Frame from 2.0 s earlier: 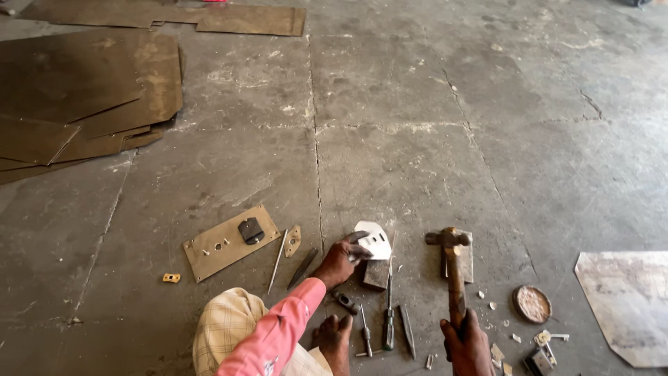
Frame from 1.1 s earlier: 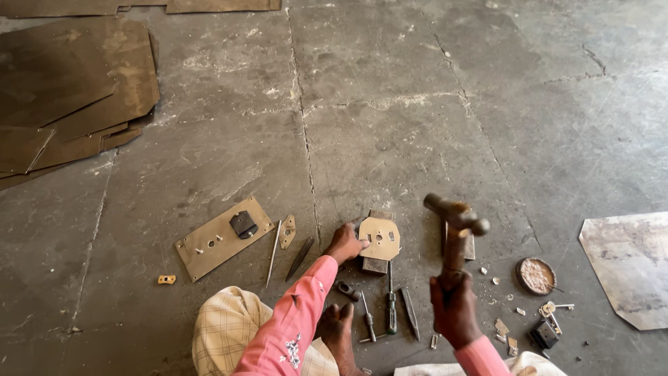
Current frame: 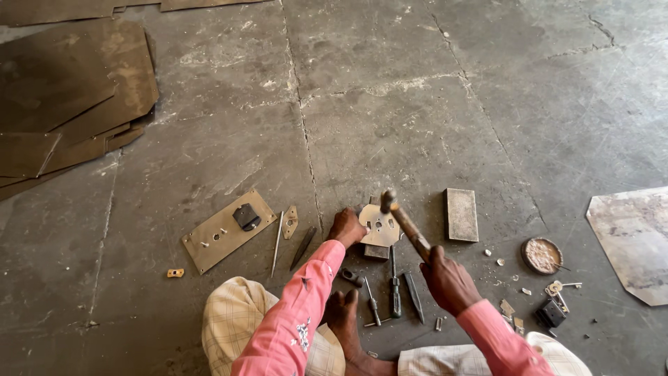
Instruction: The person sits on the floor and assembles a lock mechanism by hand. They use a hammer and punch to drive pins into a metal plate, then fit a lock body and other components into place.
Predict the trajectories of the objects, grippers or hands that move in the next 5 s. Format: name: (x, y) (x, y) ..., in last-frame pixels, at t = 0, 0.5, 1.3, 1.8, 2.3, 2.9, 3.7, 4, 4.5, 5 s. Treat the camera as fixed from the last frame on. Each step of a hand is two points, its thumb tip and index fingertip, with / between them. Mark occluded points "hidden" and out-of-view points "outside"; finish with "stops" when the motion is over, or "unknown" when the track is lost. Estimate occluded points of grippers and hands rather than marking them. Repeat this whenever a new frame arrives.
ball-peen hammer with wooden handle: (417, 240) (412, 248) (411, 258) (458, 306) stops
octagonal slotted metal lock plate: (379, 225) (375, 219) (375, 221) (378, 262) (421, 307) (383, 299) (389, 313) (400, 311) (387, 326) (415, 316)
small brass fitting with holes: (175, 274) (175, 274) (175, 274) (175, 274) (204, 268) (321, 277) (394, 317) (412, 318) (401, 326) (427, 314)
left hand: (368, 230)/(356, 221) (365, 229)/(354, 218) (365, 227)/(358, 208) (362, 261)/(357, 257) (194, 262)/(182, 265) (329, 282)/(328, 261) (382, 301)/(393, 300) (390, 303)/(403, 299) (390, 325)/(383, 308) (410, 310)/(410, 297)
right hand: (424, 266)/(433, 267) (425, 275)/(433, 269) (431, 277)/(434, 274) (417, 298)/(419, 278) (376, 284)/(357, 295) (395, 310)/(391, 299) (396, 319)/(394, 314) (404, 313)/(401, 304) (530, 301)/(527, 293) (574, 306)/(573, 303)

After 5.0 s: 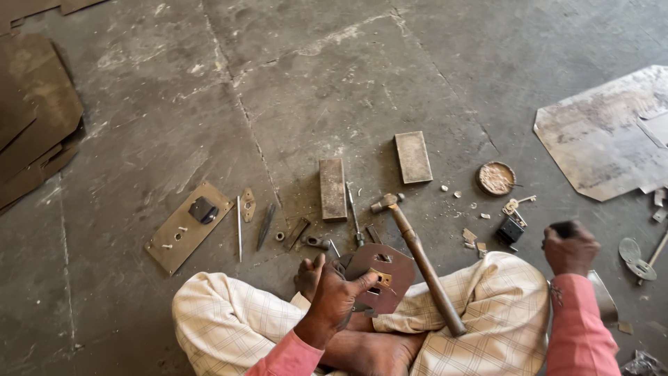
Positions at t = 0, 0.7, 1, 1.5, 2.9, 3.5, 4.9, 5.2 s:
ball-peen hammer with wooden handle: (421, 259) (421, 259) (421, 259) (421, 259) (421, 259) (421, 259) (367, 224) (382, 223)
octagonal slotted metal lock plate: (379, 279) (363, 274) (361, 274) (356, 270) (354, 267) (351, 266) (331, 212) (333, 210)
small brass fitting with holes: (381, 279) (360, 278) (357, 279) (353, 274) (348, 271) (346, 268) (323, 210) (326, 208)
left hand: (372, 275)/(373, 261) (361, 261)/(361, 263) (363, 264)/(358, 261) (354, 257)/(354, 257) (350, 267)/(345, 258) (341, 257)/(340, 250) (324, 202)/(318, 200) (327, 204)/(322, 203)
right hand: (546, 226)/(545, 224) (376, 279)/(373, 273) (373, 285)/(374, 278) (374, 274)/(372, 266) (366, 276)/(365, 266) (363, 274)/(362, 267) (372, 229)/(360, 195) (376, 219)/(368, 196)

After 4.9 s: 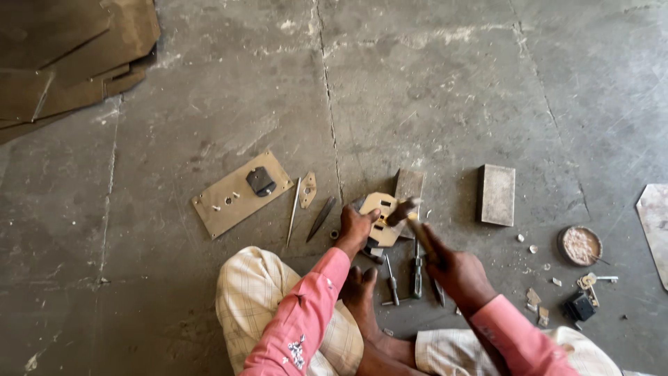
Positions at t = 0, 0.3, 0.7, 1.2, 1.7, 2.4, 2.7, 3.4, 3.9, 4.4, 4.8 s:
ball-peen hammer with wooden handle: (444, 259) (461, 264) (477, 296) (477, 330) (477, 330) (477, 330) (477, 330) (477, 330) (477, 330) (468, 299) (467, 278)
octagonal slotted metal lock plate: (382, 219) (385, 218) (388, 217) (393, 256) (393, 262) (393, 262) (394, 262) (388, 267) (393, 279) (377, 211) (385, 217)
small brass fitting with holes: (382, 219) (386, 218) (388, 218) (395, 256) (394, 263) (394, 263) (395, 263) hidden hidden hidden hidden
left hand: (379, 208)/(371, 203) (381, 210)/(375, 206) (384, 210)/(382, 202) (386, 249)/(384, 238) (386, 255)/(385, 245) (389, 257)/(387, 246) (388, 258)/(386, 247) (373, 260)/(388, 253) (385, 263)/(394, 267) (376, 200)/(379, 197) (386, 202)/(368, 200)
right hand: (432, 258)/(431, 219) (440, 249)/(434, 220) (476, 274)/(476, 263) (431, 260)/(426, 262) (411, 271)/(408, 266) (401, 265)/(408, 263) (407, 264)/(415, 250) (411, 280)/(418, 278) (402, 294)/(408, 291) (464, 298)/(482, 281) (458, 311)/(473, 276)

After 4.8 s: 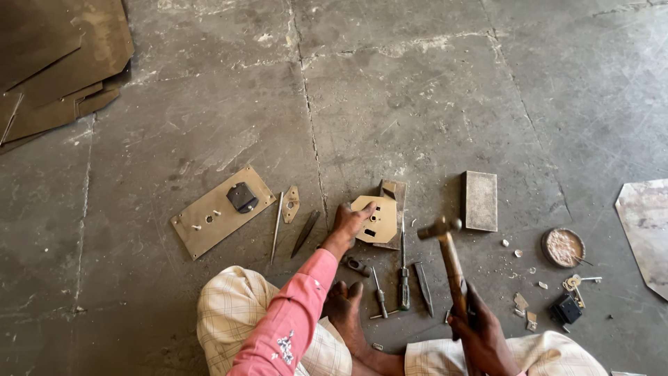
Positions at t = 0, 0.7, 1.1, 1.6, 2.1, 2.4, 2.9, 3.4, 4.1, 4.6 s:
ball-peen hammer with wooden handle: (457, 284) (440, 256) (458, 247) (462, 255) (437, 258) (430, 260) (441, 249) (452, 255) (425, 257) (432, 255)
right hand: (449, 316)/(463, 279) (437, 286)/(448, 246) (449, 280)/(464, 245) (449, 281)/(453, 252) (445, 281)/(441, 245) (440, 281)/(436, 246) (446, 278)/(442, 247) (443, 281)/(443, 252) (431, 284)/(428, 248) (430, 283)/(432, 248)

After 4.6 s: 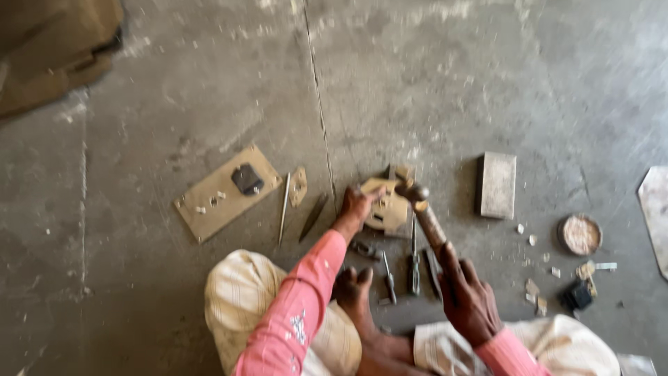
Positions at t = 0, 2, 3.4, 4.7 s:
ball-peen hammer with wooden handle: (441, 248) (470, 337) stops
octagonal slotted metal lock plate: (383, 204) (394, 295) (385, 286) (400, 292)
left hand: (383, 189)/(365, 184) (387, 292)/(395, 288) (379, 281)/(381, 275) (394, 285)/(397, 279)
right hand: (438, 276)/(442, 240) (550, 284)/(545, 277) (519, 289)/(512, 277) (430, 289)/(423, 276)

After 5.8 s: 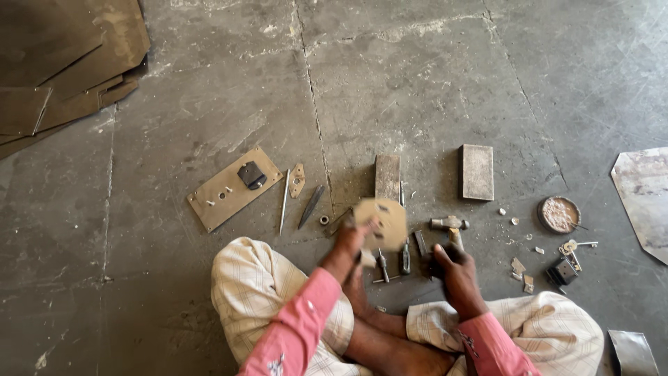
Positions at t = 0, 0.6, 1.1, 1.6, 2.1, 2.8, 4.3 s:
ball-peen hammer with wooden handle: (461, 266) (459, 269) (441, 230) (419, 209) (417, 214) (446, 195) (449, 206)
octagonal slotted metal lock plate: (380, 223) (372, 190) (373, 193) (375, 196) (376, 198) (375, 197) (376, 210)
left hand: (376, 220)/(377, 218) (368, 186)/(370, 185) (370, 188)/(368, 187) (371, 188)/(371, 187) (371, 182)/(370, 190) (372, 185)/(369, 195) (372, 192)/(362, 194)
right hand: (437, 247)/(433, 249) (455, 281)/(468, 263) (445, 270)/(457, 233) (427, 244)/(423, 215) (426, 247)/(419, 218) (445, 230)/(455, 219) (448, 234)/(450, 233)

